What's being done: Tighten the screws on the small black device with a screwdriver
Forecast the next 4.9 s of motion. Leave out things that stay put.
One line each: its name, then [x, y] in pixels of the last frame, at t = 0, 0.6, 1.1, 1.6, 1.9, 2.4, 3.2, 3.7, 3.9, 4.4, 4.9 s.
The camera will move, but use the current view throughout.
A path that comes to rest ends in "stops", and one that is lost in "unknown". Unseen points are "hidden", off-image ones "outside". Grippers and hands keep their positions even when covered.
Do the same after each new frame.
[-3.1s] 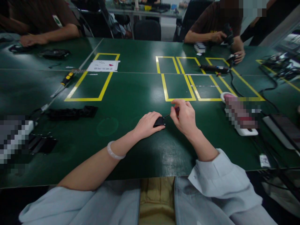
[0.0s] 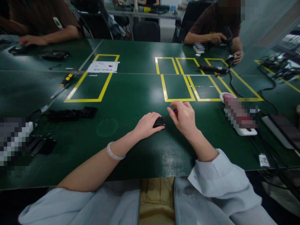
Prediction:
small dark-handled screwdriver: [174, 112] [174, 112] [174, 112] [174, 112] [173, 111] [169, 109] stops

